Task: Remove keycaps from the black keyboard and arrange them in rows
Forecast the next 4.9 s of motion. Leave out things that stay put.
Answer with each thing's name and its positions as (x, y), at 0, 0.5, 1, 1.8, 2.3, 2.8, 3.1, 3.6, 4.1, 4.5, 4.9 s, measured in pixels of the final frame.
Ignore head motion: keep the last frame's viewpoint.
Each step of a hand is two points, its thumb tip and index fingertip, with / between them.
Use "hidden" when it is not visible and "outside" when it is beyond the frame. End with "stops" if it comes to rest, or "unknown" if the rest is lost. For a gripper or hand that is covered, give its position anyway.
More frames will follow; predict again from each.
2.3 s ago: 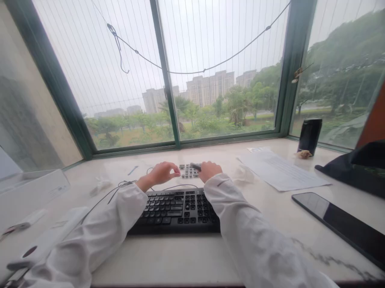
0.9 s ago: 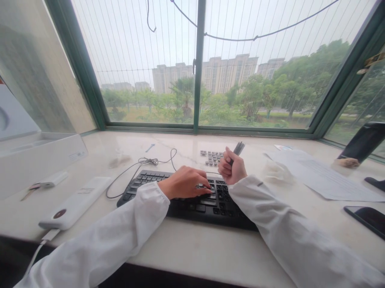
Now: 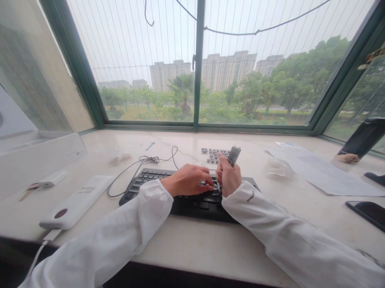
dark gray prying tool: (233, 157) (227, 155) (223, 158) (220, 161) (214, 170) (210, 175) (208, 176) (208, 176) (205, 187) (229, 150) (217, 160)
small black keycap: hidden hidden hidden hidden hidden hidden hidden hidden hidden (203, 177) (205, 170)
left hand: (212, 188)/(211, 187) (212, 188)/(211, 187) (213, 191)/(213, 185) (213, 189)/(213, 187) (209, 188)/(207, 183) (206, 186)/(204, 184) (205, 185)/(201, 184) (206, 184)/(202, 184) (202, 184)/(201, 186) (209, 180)/(209, 175) (204, 174)/(203, 170)
right hand: (220, 153)/(225, 171) (214, 152)/(220, 168) (211, 157)/(215, 173) (206, 160)/(212, 175) (200, 169)/(209, 182) (199, 173)/(207, 185) (200, 174)/(202, 184) (200, 174)/(200, 182) (196, 181)/(201, 192) (218, 149)/(225, 164) (210, 169)/(214, 173)

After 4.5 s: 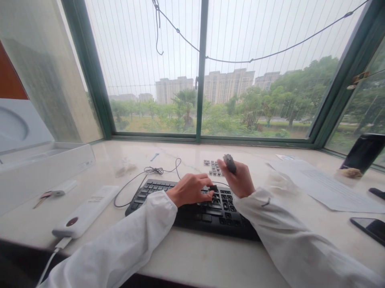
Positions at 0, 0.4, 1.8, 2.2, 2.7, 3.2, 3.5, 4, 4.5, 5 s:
dark gray prying tool: (230, 164) (219, 173) (232, 174) (231, 174) (231, 175) (230, 175) (230, 174) (227, 169) (241, 162) (237, 172)
small black keycap: (206, 190) (208, 182) (207, 163) stops
left hand: (211, 192)/(212, 187) (207, 187)/(206, 182) (206, 164)/(205, 164) (207, 166)/(206, 165) (207, 166)/(207, 166) (206, 165)/(206, 165) (207, 165)/(207, 165) (218, 180)/(214, 180) (218, 212)/(217, 204) (214, 207)/(215, 204)
right hand: (219, 162)/(227, 177) (212, 181)/(217, 186) (241, 180)/(241, 178) (239, 180)/(239, 178) (238, 181)/(237, 178) (238, 181)/(237, 179) (238, 181)/(237, 178) (234, 175)/(234, 174) (225, 161)/(232, 176) (223, 167)/(230, 184)

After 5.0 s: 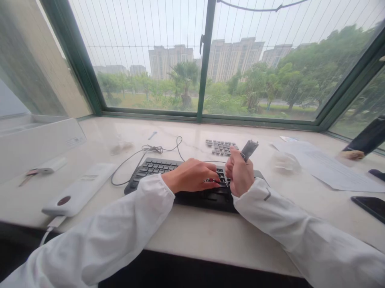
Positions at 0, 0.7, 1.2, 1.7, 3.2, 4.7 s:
dark gray prying tool: (248, 151) (242, 152) (246, 150) (245, 152) (229, 171) (229, 151)
right hand: (231, 146)/(237, 163) (224, 149)/(232, 165) (227, 147)/(235, 163) (227, 149)/(232, 166) (212, 167)/(213, 181) (220, 154)/(233, 166)

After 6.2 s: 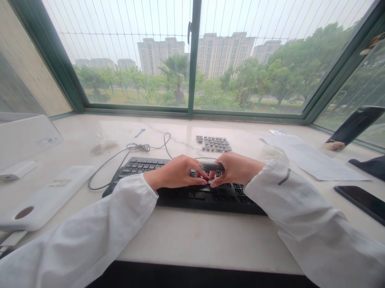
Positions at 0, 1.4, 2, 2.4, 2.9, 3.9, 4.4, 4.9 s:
dark gray prying tool: (213, 167) (212, 158) (213, 163) (215, 158) (217, 150) (223, 147) stops
wide black keycap: (205, 182) (204, 170) (209, 182) (208, 179) (196, 156) (192, 144) (196, 144) (197, 143)
left hand: (206, 183)/(206, 180) (204, 175)/(202, 172) (202, 183)/(203, 180) (201, 180)/(203, 177) (194, 158)/(190, 157) (195, 144)/(194, 143) stops
right hand: (213, 186)/(215, 181) (206, 173)/(209, 172) (214, 182)/(220, 173) (213, 177)/(214, 172) (210, 164)/(219, 164) (229, 153)/(230, 151) stops

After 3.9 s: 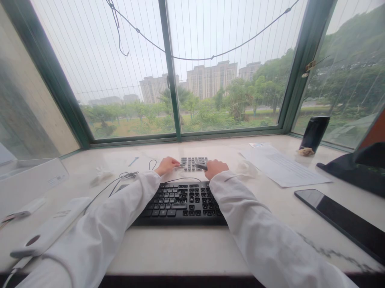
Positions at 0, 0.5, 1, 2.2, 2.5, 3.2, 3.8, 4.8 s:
dark gray prying tool: (202, 166) (202, 167) (202, 167) (201, 167) (199, 171) (196, 173) (178, 198) (182, 201)
left hand: (180, 166)/(180, 165) (181, 165)/(180, 165) (181, 165)/(181, 165) (183, 209)/(186, 205) (183, 209)/(185, 207) (182, 210)/(183, 206) (179, 208)/(178, 205) (179, 207)/(177, 206)
right hand: (206, 171)/(208, 169) (206, 172)/(208, 169) (207, 172)/(209, 170) (189, 166)/(195, 180) (186, 169)/(193, 185) (184, 173)/(189, 191) (166, 196)/(171, 208) (168, 192)/(177, 206)

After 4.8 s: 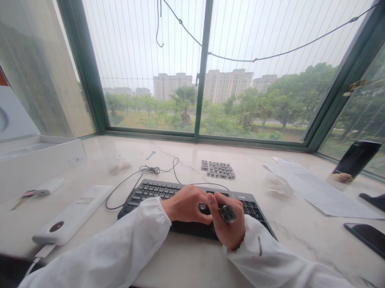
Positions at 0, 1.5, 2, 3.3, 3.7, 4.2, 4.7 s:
dark gray prying tool: (227, 214) (215, 194) (215, 197) (214, 196) (213, 195) (217, 189) (220, 179)
wide black keycap: hidden (201, 186) (202, 188) (205, 184) (204, 183) (204, 183) (208, 188)
left hand: (211, 216)/(207, 215) (199, 181)/(199, 186) (200, 183)/(201, 187) (201, 184)/(203, 181) (201, 184)/(203, 181) (202, 183)/(202, 180) (208, 192)/(207, 186)
right hand: (209, 199)/(219, 218) (215, 212)/(218, 207) (217, 218)/(217, 212) (219, 213)/(220, 206) (218, 217)/(220, 205) (221, 213)/(222, 200) (212, 189)/(223, 199)

